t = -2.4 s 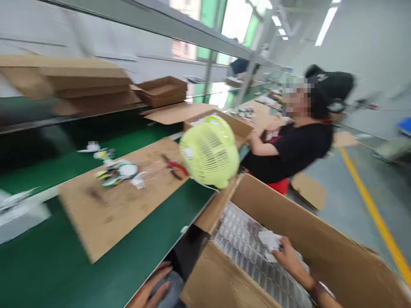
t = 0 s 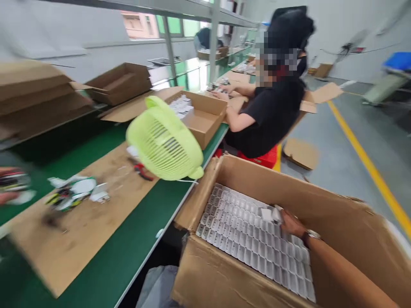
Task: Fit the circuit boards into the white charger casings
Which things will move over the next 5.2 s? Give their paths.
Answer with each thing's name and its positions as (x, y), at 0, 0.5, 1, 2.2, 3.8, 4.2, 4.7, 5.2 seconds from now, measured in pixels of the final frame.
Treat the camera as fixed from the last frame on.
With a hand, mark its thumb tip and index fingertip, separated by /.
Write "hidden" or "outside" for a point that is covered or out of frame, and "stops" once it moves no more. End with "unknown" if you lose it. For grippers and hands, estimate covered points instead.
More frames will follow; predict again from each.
green circuit board with white plug: hidden (101, 192) (76, 230) (76, 230) hidden hidden hidden hidden

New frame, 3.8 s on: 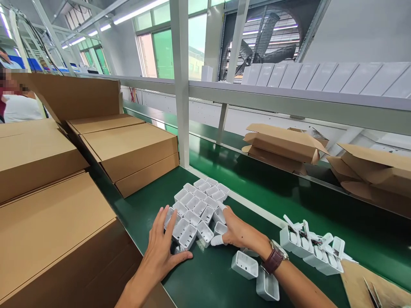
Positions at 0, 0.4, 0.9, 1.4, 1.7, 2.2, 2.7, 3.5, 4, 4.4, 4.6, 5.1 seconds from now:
white charger casing: hidden hidden hidden hidden hidden hidden hidden hidden outside (265, 298) stops
left hand: (187, 245)/(176, 212) (180, 251)/(177, 223) (194, 239)/(201, 228) (212, 182)/(212, 177) (220, 185)/(218, 181) (242, 197)/(238, 194) (203, 194)/(197, 174) (207, 185)/(208, 153) outside/(297, 281) (207, 214)/(206, 185) (196, 220)/(190, 187) (192, 214)/(195, 184)
right hand: (213, 241)/(216, 220) (272, 300)/(258, 229) (230, 257)/(236, 217) (248, 239)/(240, 226) (247, 240)/(238, 228) (241, 251)/(234, 248) (243, 250)/(235, 246) (249, 244)/(239, 238) (291, 259)/(280, 252) (283, 278)/(272, 260) stops

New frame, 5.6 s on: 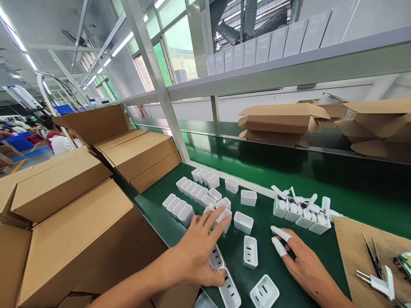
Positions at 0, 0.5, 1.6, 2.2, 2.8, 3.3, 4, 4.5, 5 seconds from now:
white charger casing: (229, 289) (233, 282) stops
left hand: (219, 275)/(233, 214) (196, 187)/(190, 170) (208, 171)/(206, 167) (198, 178)/(189, 163) (195, 178)/(188, 166) (208, 170)/(204, 166) (231, 180)/(231, 175) (203, 171)/(201, 168) (186, 207)/(180, 183)

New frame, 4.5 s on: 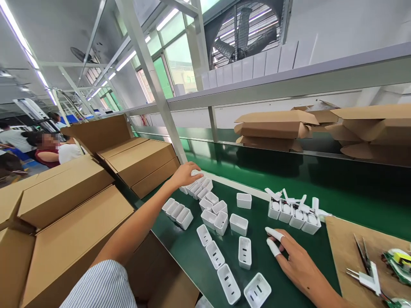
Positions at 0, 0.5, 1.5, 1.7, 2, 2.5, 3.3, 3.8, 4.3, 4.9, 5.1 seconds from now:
white charger casing: (204, 235) (204, 235) (195, 248) (203, 264) (188, 296) (171, 230) (167, 201) hidden hidden hidden hidden
white charger casing: (215, 255) (215, 255) (215, 255) (215, 255) (204, 284) (179, 216) (165, 196) hidden hidden hidden hidden
white charger casing: (229, 283) (229, 283) (229, 283) (229, 283) (229, 283) (181, 229) (172, 207) hidden hidden hidden hidden
left hand: (202, 176)/(199, 173) (185, 211)/(180, 189) (188, 245)/(204, 249) (191, 258)/(211, 254) (183, 287)/(198, 294) (173, 238)/(173, 227) (176, 199)/(161, 189) (166, 189)/(162, 183) (198, 168)/(196, 168) (206, 229)/(221, 199) (209, 229)/(222, 207)
right hand: (273, 241)/(262, 231) (273, 242)/(265, 232) (273, 242)/(263, 231) (273, 241)/(263, 231) (272, 242)/(262, 230) (273, 242)/(263, 231) (277, 249)/(265, 233) (278, 250)/(266, 233) (277, 247)/(264, 234) (273, 242)/(262, 230) (273, 242)/(262, 230)

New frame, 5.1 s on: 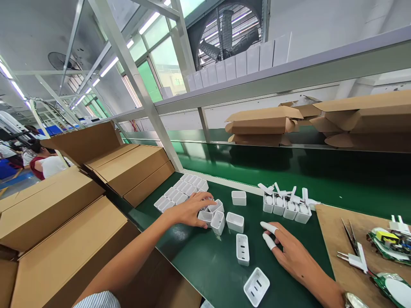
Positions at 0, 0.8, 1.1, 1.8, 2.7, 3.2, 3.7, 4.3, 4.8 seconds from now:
white charger casing: (218, 222) (218, 222) (218, 222) (218, 222) (218, 222) (218, 222) (218, 222) (218, 222) (220, 212)
white charger casing: (205, 218) (205, 218) (205, 218) (205, 218) (198, 233) (180, 218) (180, 219) hidden hidden
white charger casing: (216, 206) (216, 206) (216, 206) (216, 206) (190, 224) (174, 213) (175, 214) hidden hidden
white charger casing: (203, 209) (203, 209) (203, 208) (200, 199) (201, 200) (201, 200) (201, 200) (201, 200) hidden
left hand: (207, 231)/(218, 208) (206, 194)/(204, 195) (204, 200)/(207, 200) (197, 193)/(195, 197) (194, 224)/(191, 230) (173, 212)/(176, 212) (179, 223)/(172, 222) (187, 207)/(186, 208) (216, 218)/(218, 220)

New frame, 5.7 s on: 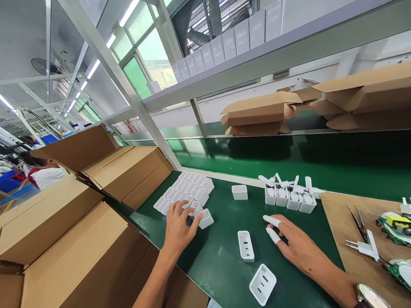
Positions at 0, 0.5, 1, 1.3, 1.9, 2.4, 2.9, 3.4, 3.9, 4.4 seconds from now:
white charger casing: (240, 192) (240, 192) (240, 192) (250, 210) (230, 238) (178, 216) hidden hidden hidden hidden
white charger casing: (245, 246) (245, 246) (245, 246) (245, 246) (237, 255) (188, 222) hidden hidden hidden hidden
white charger casing: (263, 284) (263, 284) (263, 284) (263, 284) (263, 284) (263, 284) (247, 269) (182, 220) (178, 216) (178, 216)
white charger casing: (205, 219) (199, 212) hidden hidden hidden hidden hidden hidden hidden hidden
left hand: (197, 213)/(195, 213) (199, 211)/(196, 219) (230, 204)/(234, 192) (243, 207)/(255, 203) (233, 245)/(231, 247) (182, 211)/(182, 212) (250, 291)/(242, 284) (186, 230)/(190, 229) (177, 223)/(175, 203) (176, 222)/(160, 195)
right hand: (272, 227)/(261, 220) (273, 228)/(261, 220) (272, 227)/(260, 220) (272, 228)/(260, 222) (272, 226)/(261, 219) (272, 227)/(261, 219) (272, 227)/(261, 219) (272, 227)/(262, 219) (276, 231)/(265, 221) (279, 235)/(268, 224)

